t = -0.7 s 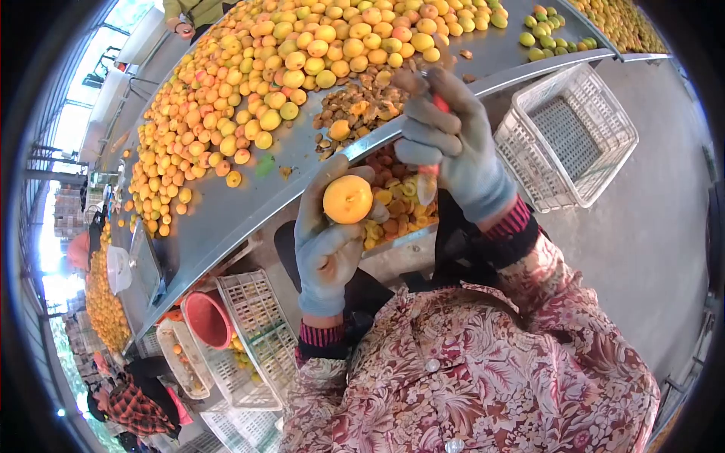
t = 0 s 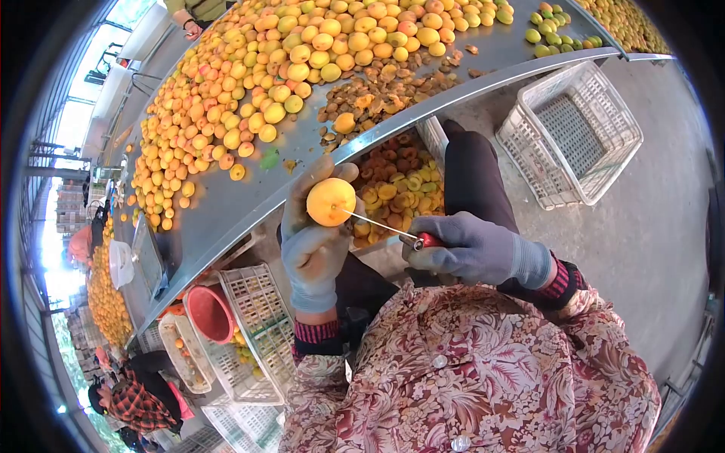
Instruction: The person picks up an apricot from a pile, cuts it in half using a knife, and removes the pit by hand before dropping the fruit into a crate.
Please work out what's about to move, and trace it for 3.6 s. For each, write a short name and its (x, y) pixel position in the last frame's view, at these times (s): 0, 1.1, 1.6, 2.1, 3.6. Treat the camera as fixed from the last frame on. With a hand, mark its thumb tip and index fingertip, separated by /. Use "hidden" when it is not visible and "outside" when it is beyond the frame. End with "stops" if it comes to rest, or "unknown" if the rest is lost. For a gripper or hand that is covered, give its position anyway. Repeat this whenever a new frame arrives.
red-handled curved knife: (412, 239) (392, 217) (396, 211) (401, 204) (385, 195)
yellow apricot with pit: (331, 202) (349, 183) (359, 184) (364, 186) (371, 173)
left hand: (335, 234)/(323, 165) (328, 194)/(354, 160) (340, 192)/(366, 166) (349, 189)/(373, 169) (348, 174)/(382, 166)
right hand: (417, 258)/(416, 257) (380, 235)/(394, 239) (384, 228)/(395, 241) (388, 217)/(398, 236) (377, 206)/(385, 214)

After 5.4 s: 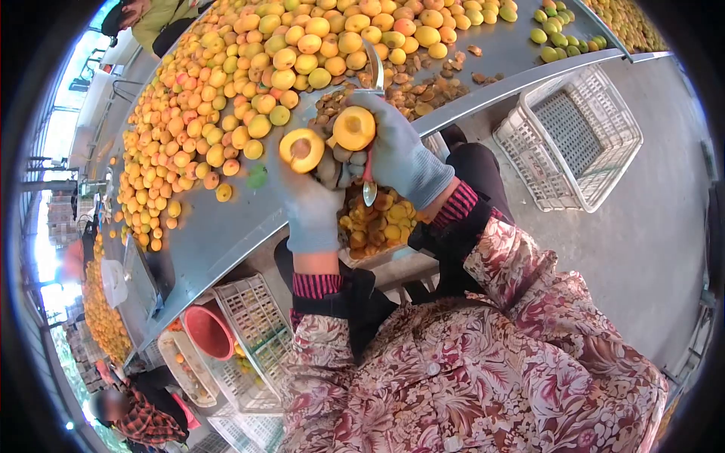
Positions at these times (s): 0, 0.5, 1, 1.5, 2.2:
red-handled curved knife: (375, 108) (382, 145) (428, 65) (361, 104) (337, 93)
yellow apricot with pit: (301, 149) (299, 187) (343, 207) (360, 197) (356, 186)
apricot half without pit: (353, 128) (370, 184) hidden hidden hidden
left hand: (285, 137)/(309, 126) (274, 175)/(312, 164) (318, 184)/(355, 175) (333, 175)/(359, 171) (332, 162)/(355, 168)
right hand: (352, 108)/(344, 112) (363, 159)/(370, 166) (401, 64)/(335, 63) (321, 133)/(295, 129) (314, 121)/(297, 120)

